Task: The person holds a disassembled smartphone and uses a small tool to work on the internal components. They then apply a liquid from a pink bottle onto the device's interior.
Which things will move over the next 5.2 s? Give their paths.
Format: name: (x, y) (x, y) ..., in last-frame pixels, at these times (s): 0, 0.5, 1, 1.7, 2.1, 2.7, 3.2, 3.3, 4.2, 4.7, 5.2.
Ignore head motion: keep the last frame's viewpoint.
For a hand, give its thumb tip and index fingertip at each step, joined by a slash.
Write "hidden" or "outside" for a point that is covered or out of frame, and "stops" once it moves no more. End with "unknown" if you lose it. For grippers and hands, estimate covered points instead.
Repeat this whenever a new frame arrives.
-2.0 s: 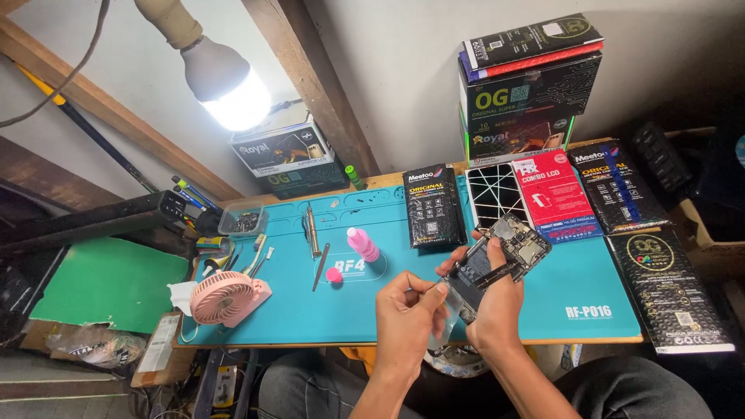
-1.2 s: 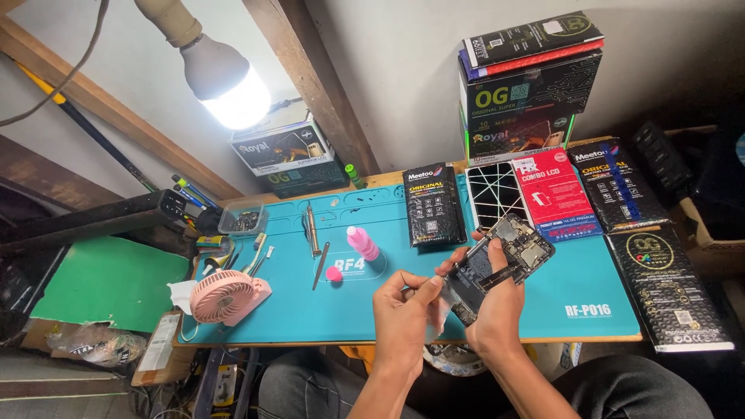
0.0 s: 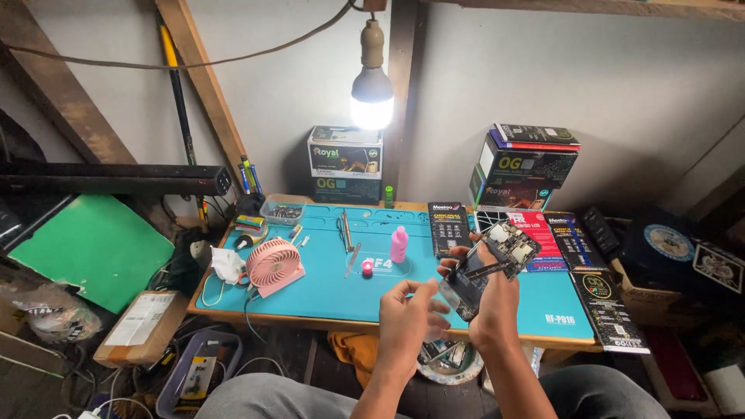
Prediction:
disassembled smartphone: (488, 267) (475, 258) (507, 231) (543, 233) (546, 233) (548, 237) (551, 242) (549, 240) (546, 242) (538, 243) (537, 243)
clear plastic sheet: (442, 300) (388, 281) (491, 246) (533, 238) (540, 241) (538, 245) (543, 246) (541, 245) (498, 238) stops
thin metal pry tool: (353, 260) (353, 260) (353, 260) (353, 260) (353, 260) (353, 260) (353, 260) (353, 260) (353, 260) (386, 266) (414, 277)
left hand: (435, 280)/(440, 293) (393, 269)/(404, 276) (472, 245)/(474, 263) (503, 240)/(506, 257) (510, 243)/(507, 255) (507, 247)/(504, 260) (511, 248)/(508, 262) (509, 247)/(505, 260) (434, 263)/(434, 267) (384, 270)/(385, 280) (427, 271)/(428, 272)
right hand: (483, 247)/(472, 237) (476, 235)/(469, 222) (510, 210)/(491, 206) (546, 213)/(528, 208) (547, 215)/(530, 210) (548, 218)/(528, 214) (551, 222)/(532, 218) (548, 222)/(529, 218) (546, 222)/(528, 216) (541, 221)/(519, 216) (542, 221)/(520, 216)

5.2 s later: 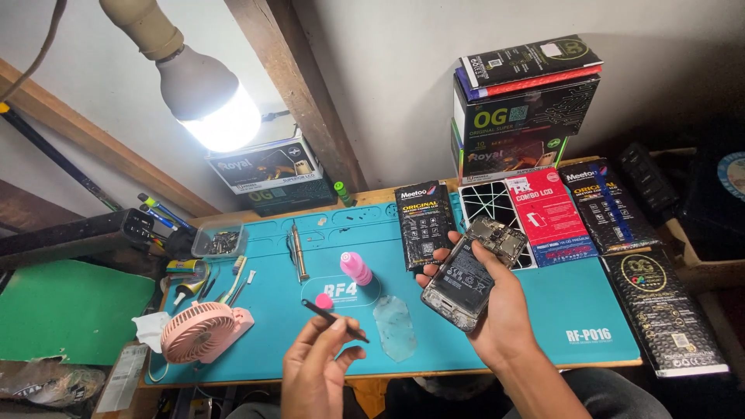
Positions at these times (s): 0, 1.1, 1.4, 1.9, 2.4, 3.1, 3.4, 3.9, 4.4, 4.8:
disassembled smartphone: (473, 274) (494, 267) (495, 271) (497, 273) (504, 267) (505, 267) (515, 264) (507, 268) (503, 274) (516, 270)
thin metal pry tool: (334, 321) (425, 305) (429, 304) (436, 304) (443, 303) hidden hidden hidden hidden (424, 297)
left hand: (340, 323)/(343, 322) (434, 298)/(435, 320) (432, 296)/(432, 321) (433, 298)/(432, 323) (437, 303)/(441, 324) (445, 295)/(451, 316) (444, 292)/(448, 316) (442, 294)/(441, 317) (436, 291)/(429, 314) (444, 287)/(437, 304)
right hand: (476, 244)/(451, 236) (495, 244)/(473, 234) (503, 249)/(473, 242) (504, 252)/(475, 241) (523, 239)/(491, 228) (525, 240)/(492, 228) (528, 245)/(495, 232) (516, 246)/(487, 239) (513, 250)/(482, 246) (528, 248)/(496, 240)

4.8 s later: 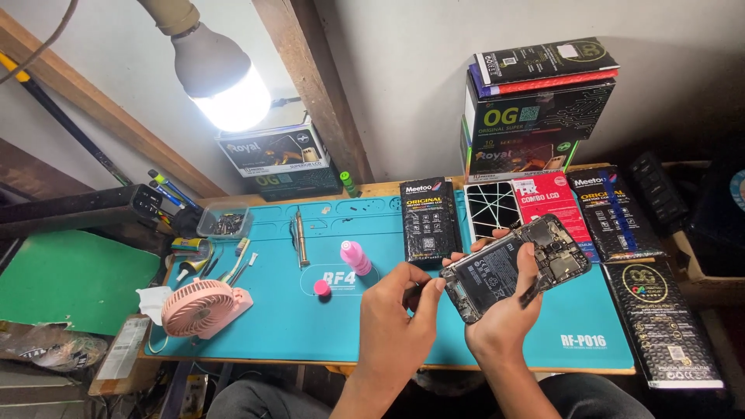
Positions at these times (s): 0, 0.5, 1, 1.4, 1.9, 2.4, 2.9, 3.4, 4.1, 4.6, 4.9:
disassembled smartphone: (513, 268) (497, 275) (520, 272) (528, 274) (523, 273) (513, 271) (499, 271) stops
thin metal pry tool: (419, 287) (419, 288) (428, 291) (432, 293) (435, 294) (425, 292) (420, 297) stops
left hand: (440, 279)/(432, 295) (439, 281)/(425, 298) (433, 283)/(435, 303) (444, 283)/(444, 301) (446, 281)/(446, 302) (443, 277)/(433, 300) (433, 286)/(423, 310) stops
right hand: (527, 247)/(496, 237) (512, 250)/(483, 247) (539, 254)/(506, 241) (545, 260)/(511, 246) (540, 254)/(507, 245) (527, 250)/(496, 245) (511, 244)/(479, 243) stops

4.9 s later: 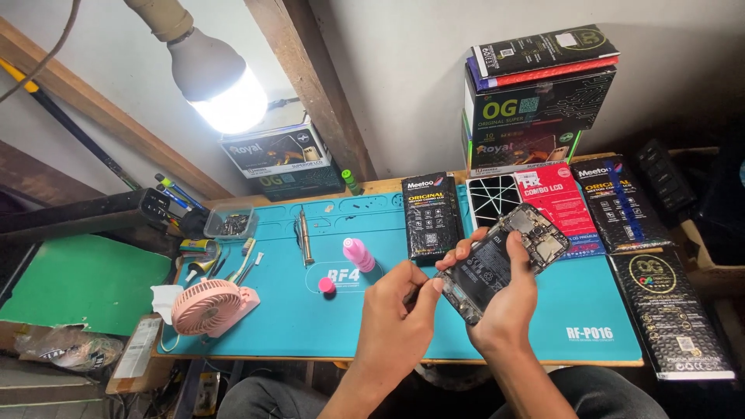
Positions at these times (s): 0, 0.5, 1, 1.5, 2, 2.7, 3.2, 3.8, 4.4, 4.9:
disassembled smartphone: (502, 263) (491, 264) (482, 267) (494, 257) (497, 258) (490, 262) stops
clear plastic sheet: (381, 302) (381, 302) (381, 302) (405, 311) (427, 318) (429, 315) (414, 309) (412, 301) (408, 298) (423, 315)
thin metal pry tool: (417, 291) (288, 280) (301, 291) stops
left hand: (438, 278)/(424, 304) (285, 284)/(285, 278) (406, 306)/(367, 297) (408, 302)/(402, 291) (417, 287)/(426, 295) (424, 282)/(427, 292) (412, 276)/(412, 291) (405, 283)/(396, 281) (407, 285)/(416, 288) (420, 295)/(428, 312)
right hand: (513, 235)/(476, 240) (511, 232)/(475, 225) (491, 238)/(463, 232) (511, 228)/(475, 223) (501, 232)/(464, 229) (491, 242)/(454, 237) (490, 246)/(455, 242) (497, 238)/(463, 234) (496, 237)/(463, 234) (489, 238)/(454, 237)

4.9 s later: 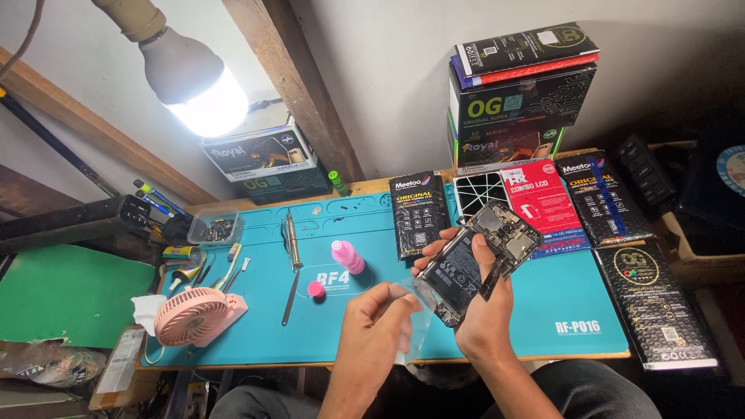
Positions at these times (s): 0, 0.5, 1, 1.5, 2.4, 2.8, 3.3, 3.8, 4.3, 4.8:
disassembled smartphone: (476, 262) (476, 262) (479, 265) (480, 267) (482, 264) (483, 263) (490, 265) (490, 265) (490, 267) (495, 271)
clear plastic sheet: (414, 320) (416, 313) (422, 311) (417, 320) (417, 320) (423, 318) (427, 322) stops
left hand: (411, 298)/(419, 315) (411, 283)/(413, 301) (418, 279)/(416, 294) (424, 285)/(416, 299) (416, 279)/(421, 293) (419, 278)/(418, 297) (426, 280)/(425, 296) (427, 281)/(423, 301) stops
right hand: (478, 238)/(443, 238) (476, 242)/(443, 238) (482, 248)/(444, 245) (482, 247)/(446, 248) (483, 246)/(448, 247) (485, 245)/(449, 243) (495, 245)/(460, 241) (495, 246)/(460, 243) (490, 250)/(455, 248) (497, 259)/(459, 247)

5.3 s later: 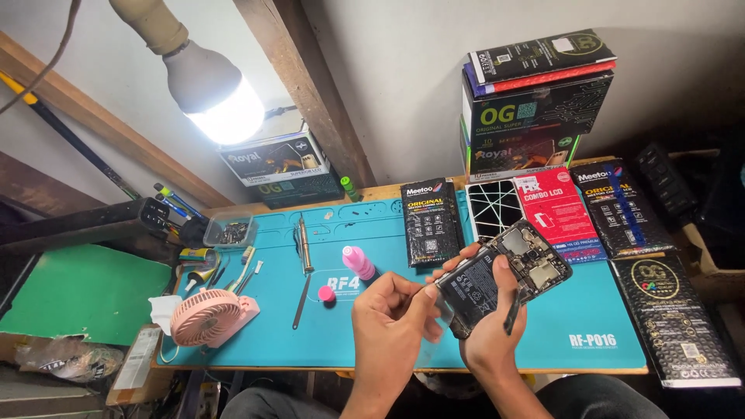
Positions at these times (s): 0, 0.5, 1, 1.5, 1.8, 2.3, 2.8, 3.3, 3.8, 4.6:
disassembled smartphone: (501, 277) (504, 272) (481, 268) (480, 265) (482, 265) (484, 264) (481, 268) (474, 276) (474, 283) (494, 288)
clear plastic sheet: (440, 312) (426, 305) (423, 317) (423, 323) (425, 325) (425, 323) (426, 322) (417, 328) (401, 315) (432, 313)
pink bottle: (359, 263) (359, 263) (385, 272) (400, 272) (402, 273) (375, 255) (359, 253) stops
left hand: (433, 285)/(428, 302) (363, 277)/(331, 245) (387, 278)/(394, 259) (386, 278)/(412, 264) (387, 279)/(416, 265) (375, 270)/(379, 237) (332, 278)/(324, 239) (418, 288)/(421, 300) (417, 280)/(407, 297) (437, 280)/(431, 293)
right hand: (501, 260)/(464, 254) (512, 249)/(483, 243) (483, 238)/(456, 240) (479, 239)/(453, 238) (480, 238)/(452, 239) (483, 237)/(453, 239) (489, 237)/(456, 239) (478, 248)/(448, 251) (483, 263)/(454, 258) (504, 269)/(473, 262)

